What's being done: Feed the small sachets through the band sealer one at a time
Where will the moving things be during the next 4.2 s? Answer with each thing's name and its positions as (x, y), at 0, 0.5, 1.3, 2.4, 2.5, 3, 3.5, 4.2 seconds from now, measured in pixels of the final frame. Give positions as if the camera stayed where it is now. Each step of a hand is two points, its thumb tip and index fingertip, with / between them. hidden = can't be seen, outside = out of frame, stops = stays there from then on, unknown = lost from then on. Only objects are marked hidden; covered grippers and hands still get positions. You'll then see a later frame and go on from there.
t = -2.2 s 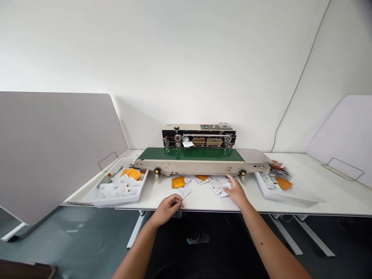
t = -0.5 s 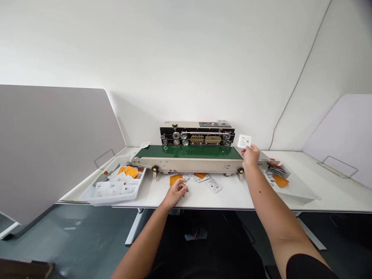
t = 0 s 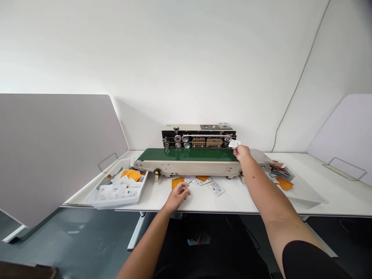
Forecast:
white printed sachet: (234, 143) (170, 145) (170, 145) (170, 145) (170, 145) (170, 145) hidden hidden
orange sachet: (177, 182) (177, 182) (180, 183) (182, 184) (181, 184) (195, 196) (196, 201) (196, 205)
left hand: (190, 189)/(188, 187) (188, 189)/(188, 188) (192, 197)/(192, 186) (182, 186)/(184, 182) (179, 185)/(181, 180) (192, 196)/(192, 191) (192, 197)/(192, 191) (193, 198)/(191, 196)
right hand: (232, 147)/(236, 146) (225, 148)/(227, 145) (195, 199)/(192, 190) (196, 200)/(193, 190) (196, 200)/(194, 188) (199, 196)/(197, 194) (199, 198)/(195, 194) (199, 196)/(198, 195)

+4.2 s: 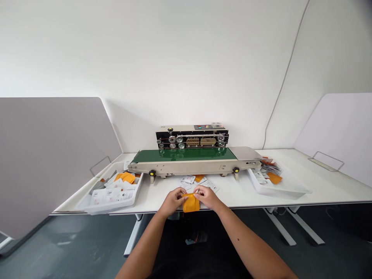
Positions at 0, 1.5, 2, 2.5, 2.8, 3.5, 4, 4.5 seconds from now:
orange sachet: (191, 203) (218, 145) (222, 139) (223, 143) (216, 144) (123, 168) stops
white printed sachet: hidden hidden hidden hidden hidden (182, 197) (184, 197) (187, 189)
left hand: (188, 197)/(187, 195) (185, 193)/(183, 193) (185, 193)/(183, 194) (185, 193)/(182, 194) (184, 193)/(183, 194) (179, 189)/(179, 185) (181, 190)/(181, 186) (186, 195)/(187, 185)
right hand: (194, 194)/(194, 194) (222, 144)/(223, 144) (225, 142)/(226, 142) (226, 143)/(228, 144) (220, 144)/(221, 145) (181, 205)/(179, 190) (185, 203)/(179, 201) (188, 192)/(188, 187)

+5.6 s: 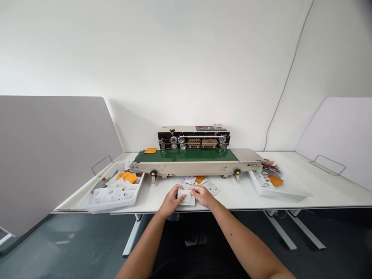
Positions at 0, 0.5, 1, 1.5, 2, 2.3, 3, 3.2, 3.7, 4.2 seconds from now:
white printed sachet: (187, 198) (186, 196) (184, 190) (200, 171) (242, 141) (230, 145) (212, 145) (202, 145) stops
left hand: (185, 195)/(183, 191) (184, 193)/(179, 189) (180, 188)/(174, 187) (187, 195)/(185, 197) (186, 194)/(184, 197) (186, 194)/(184, 197) (185, 194)/(184, 197) (185, 194)/(185, 195) (190, 199)/(190, 188) (185, 193)/(189, 190)
right hand: (190, 192)/(187, 191) (191, 191)/(189, 190) (193, 188)/(191, 185) (202, 171)/(200, 170) (243, 144)/(248, 141) (232, 147)/(233, 146) (217, 144)/(219, 144) (214, 154)/(214, 149) (191, 196)/(187, 187) (193, 194)/(188, 185)

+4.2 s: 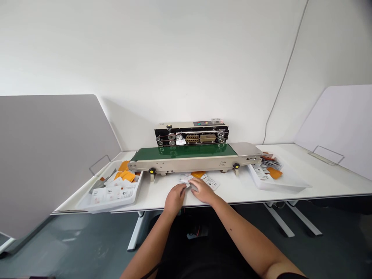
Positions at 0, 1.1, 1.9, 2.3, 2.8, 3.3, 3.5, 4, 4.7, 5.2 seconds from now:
white printed sachet: (188, 188) (191, 185) (193, 198) (191, 199) (199, 172) (226, 138) (220, 138) (223, 136) (217, 139) (199, 140)
left hand: (185, 190)/(188, 186) (186, 192)/(186, 185) (188, 197)/(186, 193) (187, 195)/(185, 193) (183, 191)/(181, 189) stops
right hand: (192, 190)/(187, 181) (196, 183)/(196, 183) (192, 188)/(191, 189) (192, 191)/(190, 193) (207, 172)/(204, 170) (229, 142)/(229, 140) (221, 142)/(221, 140) (227, 140)/(226, 138) (220, 139)/(221, 140) (209, 177)/(208, 171)

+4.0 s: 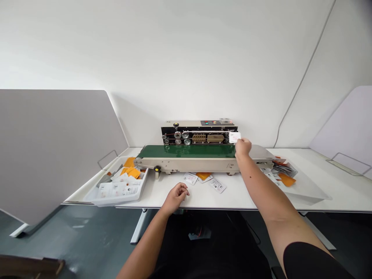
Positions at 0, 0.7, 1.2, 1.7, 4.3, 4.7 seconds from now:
white printed sachet: (235, 137) (228, 140) (213, 141) (213, 141) hidden hidden
white printed sachet: (218, 185) (218, 185) (218, 182) (223, 180) hidden (224, 142)
right hand: (236, 141)/(235, 139) (228, 140)/(229, 140) (215, 180)/(214, 172) (224, 183)/(223, 174) unknown

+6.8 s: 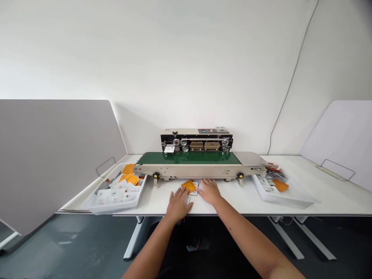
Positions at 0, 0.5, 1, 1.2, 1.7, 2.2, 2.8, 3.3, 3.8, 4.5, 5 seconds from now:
white printed sachet: (194, 189) (195, 191) (195, 190) (196, 191) (194, 193) (195, 201) (191, 197) (191, 198) (191, 198) (194, 201) (195, 200)
white printed sachet: (187, 198) (189, 199) (189, 200) (188, 201) (187, 205) (186, 209) stops
left hand: (191, 204)/(190, 191) (191, 203)/(190, 191) (190, 202)/(187, 188) (191, 202)/(187, 188) (188, 200)/(186, 186) (188, 199)/(189, 194) (185, 193)/(184, 195) (184, 193)/(184, 195) (184, 194)/(184, 196) (189, 206)/(188, 196) (186, 202)/(187, 201)
right hand: (197, 188)/(199, 179) (194, 193)/(193, 181) (194, 198)/(192, 182) (197, 192)/(195, 179) (195, 189)/(192, 185) (193, 193)/(192, 190) (192, 195)/(189, 187) (193, 194)/(190, 188) (192, 196)/(189, 188) (194, 195)/(191, 193) (194, 195)/(191, 192)

